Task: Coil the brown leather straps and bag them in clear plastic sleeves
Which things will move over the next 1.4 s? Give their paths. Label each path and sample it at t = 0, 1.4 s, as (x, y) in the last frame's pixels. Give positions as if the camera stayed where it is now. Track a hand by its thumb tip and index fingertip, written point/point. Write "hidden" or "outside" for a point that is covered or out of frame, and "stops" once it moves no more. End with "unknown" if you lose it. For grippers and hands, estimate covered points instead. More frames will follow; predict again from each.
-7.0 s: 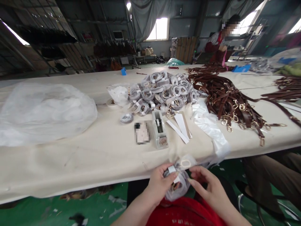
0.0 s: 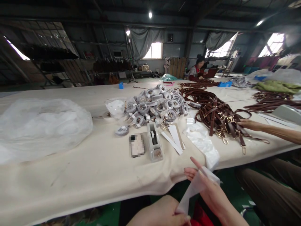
clear plastic sleeve: (194, 187) (194, 196)
left hand: (189, 220)/outside (189, 208)/(191, 200)
right hand: (200, 171)/(191, 159) (187, 204)/(180, 199)

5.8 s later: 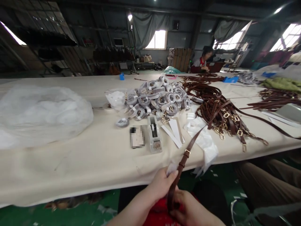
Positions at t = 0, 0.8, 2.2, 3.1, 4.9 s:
clear plastic sleeve: (172, 168) (174, 177) hidden (178, 197) (181, 191)
brown leather strap: (186, 157) (195, 156) (233, 167) (229, 162) (205, 160)
left hand: (177, 169)/(177, 180) (176, 176)/(179, 179) unknown
right hand: (174, 215)/(173, 213) (182, 178)/(181, 185) (238, 162)/(234, 160) (229, 159)/(222, 160) (200, 171)/(193, 170)

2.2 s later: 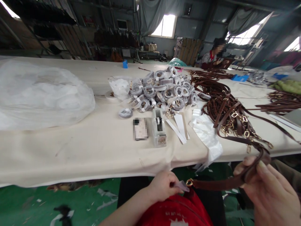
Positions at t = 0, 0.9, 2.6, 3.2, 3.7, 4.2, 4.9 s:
clear plastic sleeve: hidden (183, 192) (185, 187) (181, 184) (181, 186) (183, 186) (185, 189)
brown leather strap: (249, 171) (241, 164) (213, 159) (213, 162) (211, 162) (213, 163) (215, 161)
right hand: (256, 167)/(250, 163) (241, 161)/(232, 161) (207, 170)/(199, 168) (205, 174)/(197, 173) (202, 174)/(195, 174) (203, 175)/(196, 176) (212, 163)/(203, 156)

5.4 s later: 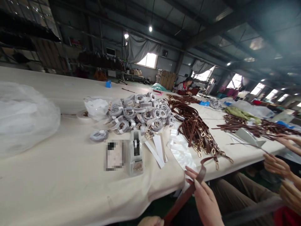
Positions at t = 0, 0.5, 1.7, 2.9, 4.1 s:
clear plastic sleeve: hidden hidden (174, 221) (197, 191) outside
brown leather strap: (194, 186) (194, 205) (197, 193) (206, 165) (156, 222)
right hand: (193, 183)/(186, 174) (203, 182)/(199, 172) (191, 201)/(176, 187) (213, 148)/(196, 143) outside

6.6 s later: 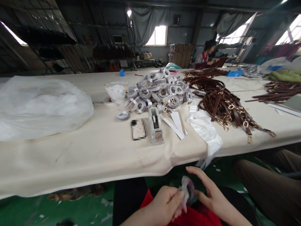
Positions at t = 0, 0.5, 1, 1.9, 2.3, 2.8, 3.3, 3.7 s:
clear plastic sleeve: (186, 191) (163, 176) (158, 192) (163, 179) (170, 198) (158, 171) (170, 181) (179, 205)
brown leather strap: (188, 191) (163, 176) (159, 192) (163, 179) (170, 198) (158, 171) (170, 181) (179, 205)
left hand: (182, 189)/(185, 213) (160, 175)/(166, 169) (151, 189)/(154, 209) (153, 178)/(155, 172) (161, 177)/(170, 212) (141, 159)/(154, 168) (165, 179)/(163, 173) (177, 196)/(177, 224)

